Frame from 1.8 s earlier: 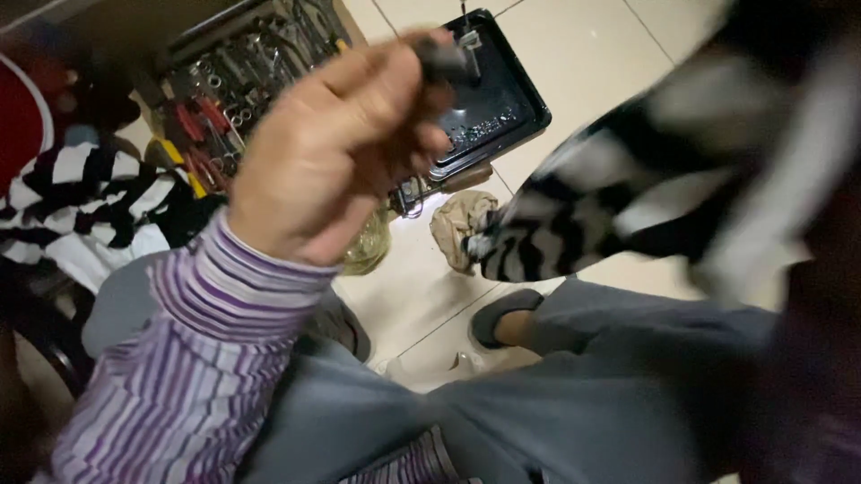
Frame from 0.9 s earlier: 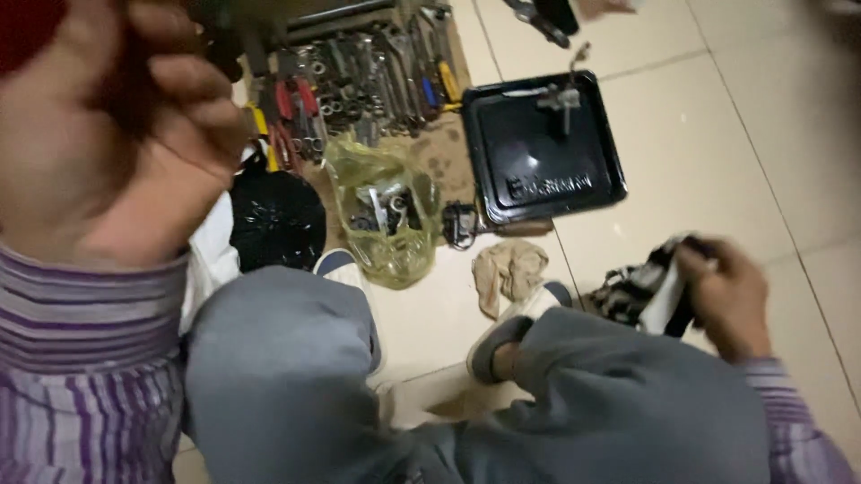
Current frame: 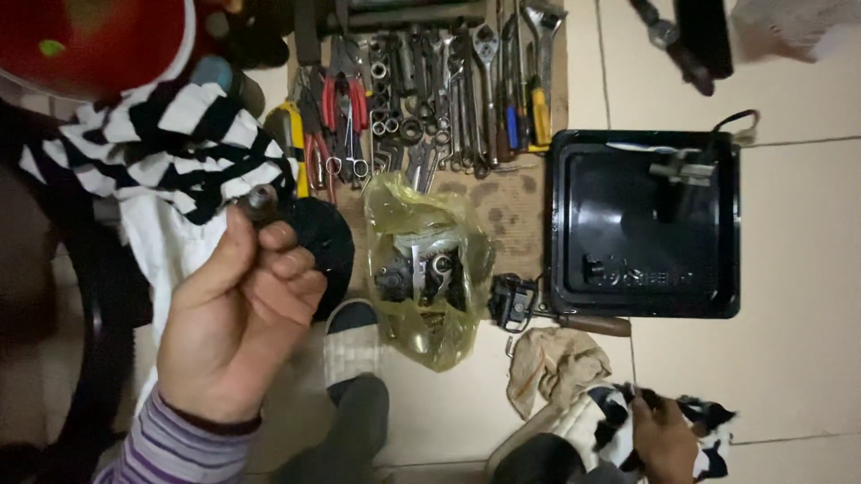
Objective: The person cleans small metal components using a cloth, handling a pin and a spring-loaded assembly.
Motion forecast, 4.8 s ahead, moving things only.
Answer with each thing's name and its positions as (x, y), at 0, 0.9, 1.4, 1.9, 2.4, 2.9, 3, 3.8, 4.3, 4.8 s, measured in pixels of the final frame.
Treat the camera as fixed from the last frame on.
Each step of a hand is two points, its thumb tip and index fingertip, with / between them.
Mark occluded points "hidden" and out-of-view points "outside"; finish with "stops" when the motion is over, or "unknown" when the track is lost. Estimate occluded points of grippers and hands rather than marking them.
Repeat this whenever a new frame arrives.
small metal cylinder part: (258, 203) (425, 280) (378, 253) (427, 304) (415, 316) (387, 271) (379, 261) (451, 276) (482, 288) (478, 291)
small black-and-white striped cloth: (652, 428) (629, 388) stops
left hand: (241, 212)/(253, 228) (419, 292)/(435, 287) (383, 249)/(380, 239) (426, 307)/(431, 296) (416, 326)/(421, 323) (377, 281)/(389, 269) (371, 269)/(380, 255) (439, 283)/(450, 269) (474, 293)/(487, 280) (471, 298)/(481, 283)
right hand: (637, 400)/(651, 403) (675, 377)/(723, 387) (483, 264)/(485, 230) (353, 217)/(373, 214) (375, 201)/(384, 181) (382, 193)/(392, 192) (373, 207)/(385, 203) (499, 308)/(490, 292) (493, 299)/(486, 291) (482, 298)/(475, 295)

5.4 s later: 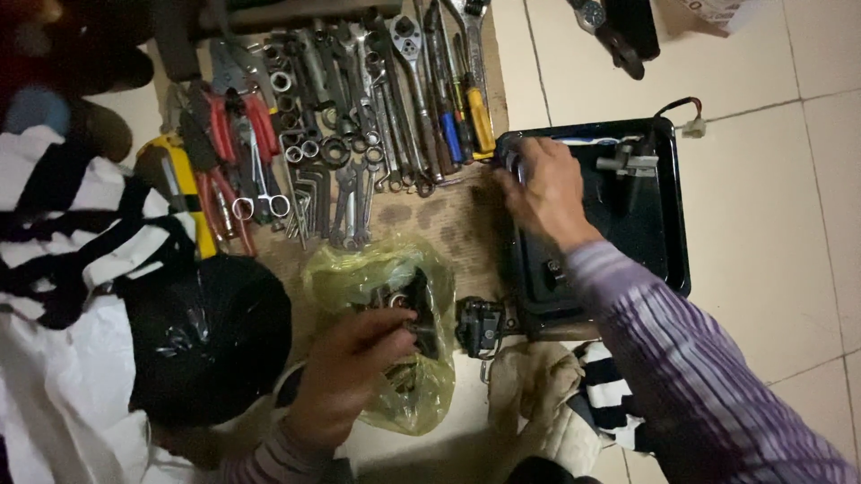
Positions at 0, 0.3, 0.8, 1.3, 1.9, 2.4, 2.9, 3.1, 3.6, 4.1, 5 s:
right hand: (500, 175)/(514, 148) (482, 153)/(486, 127) (483, 142)/(484, 112) (463, 174)/(450, 145) (471, 164)/(482, 128) (423, 176)/(421, 155) (432, 176)/(422, 139) (434, 193)/(416, 135) (438, 176)/(409, 134) (444, 175)/(408, 127) (419, 162)/(415, 146)

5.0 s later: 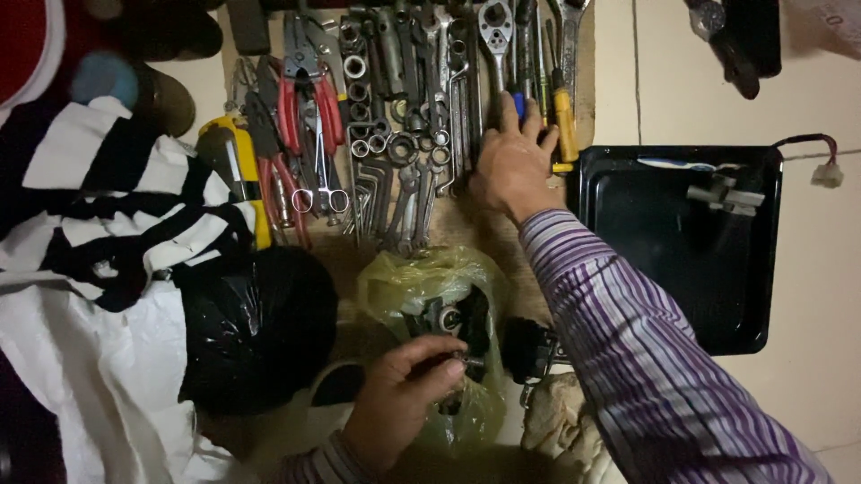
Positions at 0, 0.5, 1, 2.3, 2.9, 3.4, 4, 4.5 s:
small metal cylinder part: (467, 359) (466, 355) (452, 336) hidden hidden hidden hidden hidden
left hand: (459, 366)/(470, 351) (456, 363)/(466, 346) (435, 329)/(453, 322) unknown
right hand: (490, 172)/(486, 153) (481, 180)/(497, 165) (585, 247)/(593, 229) unknown

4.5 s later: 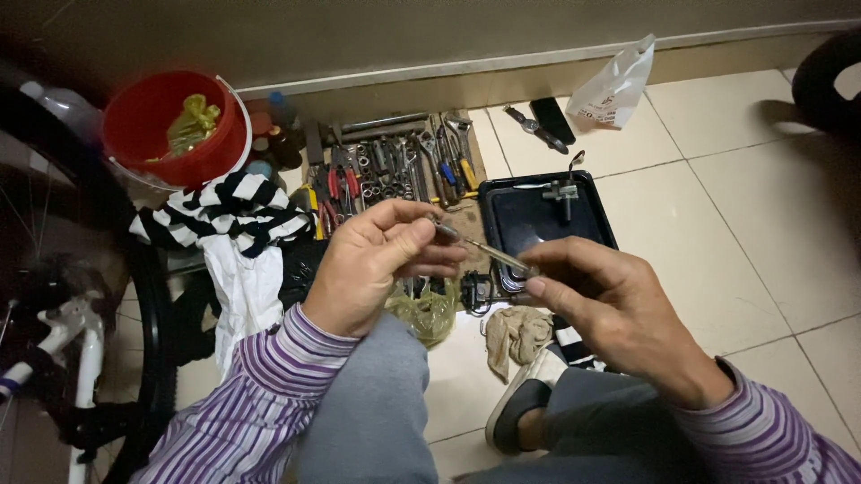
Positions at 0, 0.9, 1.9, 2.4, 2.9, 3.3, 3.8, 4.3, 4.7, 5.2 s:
small metal cylinder part: (445, 230) (442, 225) (347, 220) (327, 218) (350, 257) (348, 264) (352, 266) (351, 270) (349, 270) (348, 250)
clear-handled screwdriver: (515, 265) (504, 261) (522, 221) (497, 253) (476, 238) (457, 225) stops
left hand: (428, 227)/(443, 220) (426, 221)/(438, 221) (328, 214)/(351, 214) (315, 222)/(325, 217) (340, 258)/(349, 259) (340, 267)/(347, 267) (342, 268)/(349, 270) (343, 271)/(349, 272) (342, 272)/(348, 273) (341, 252)/(347, 251)
right hand: (529, 289)/(514, 266) (527, 281)/(503, 274) (526, 236)/(526, 235) (503, 267)/(509, 267) (504, 275)/(516, 274) (451, 228)/(445, 226) (364, 220)/(361, 208) (376, 223)/(373, 211) (371, 218)/(367, 214) (372, 192)/(376, 191)

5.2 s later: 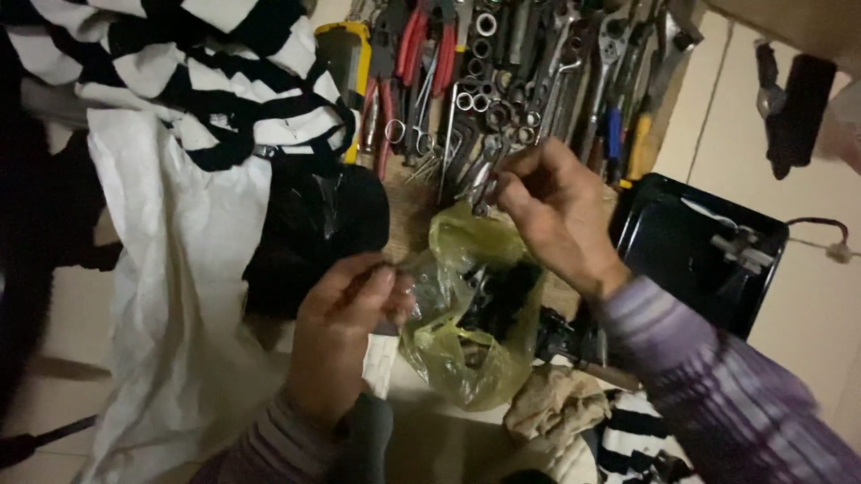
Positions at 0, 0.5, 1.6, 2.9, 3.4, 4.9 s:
small metal cylinder part: (401, 270) (543, 278) (584, 326) (558, 325) (545, 301) (569, 341)
thin metal pin: (498, 171) (603, 306) (604, 350) (581, 353) (584, 342) (586, 355)
left hand: (388, 277)/(397, 266) (529, 274)/(534, 270) (575, 326)/(592, 310) (554, 313)/(551, 313) (539, 300)/(544, 288) (561, 339)/(562, 328)
right hand: (503, 180)/(512, 182) (631, 324)/(644, 333) (612, 373)/(609, 347) (591, 370)/(581, 355) (599, 360)/(587, 354) (592, 376)/(584, 368)

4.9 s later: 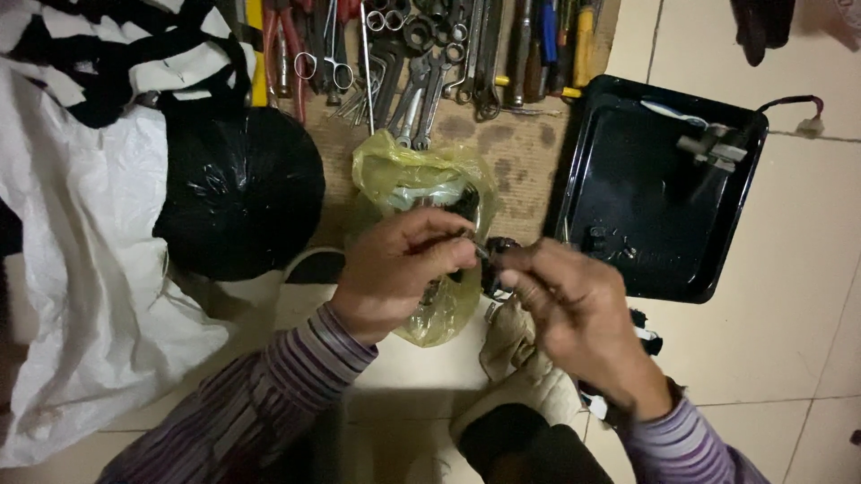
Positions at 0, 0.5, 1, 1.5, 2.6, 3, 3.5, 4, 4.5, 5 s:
small metal cylinder part: (479, 249) (470, 227) (501, 242) (539, 255) (648, 281) (822, 379) hidden hidden hidden hidden
thin metal pin: (496, 261) (524, 243) (532, 275) (589, 295) (681, 303) (816, 403) hidden hidden hidden hidden
left hand: (468, 246)/(472, 237) (459, 230)/(469, 216) (494, 248)/(494, 222) (532, 258)/(531, 240) (639, 282)/(644, 271) (818, 392)/(813, 350) unknown
right hand: (505, 281)/(496, 274) (536, 265)/(525, 260) (547, 283)/(540, 272) (616, 304)/(605, 291) (699, 334)/(681, 326) (837, 450)/(802, 421) unknown

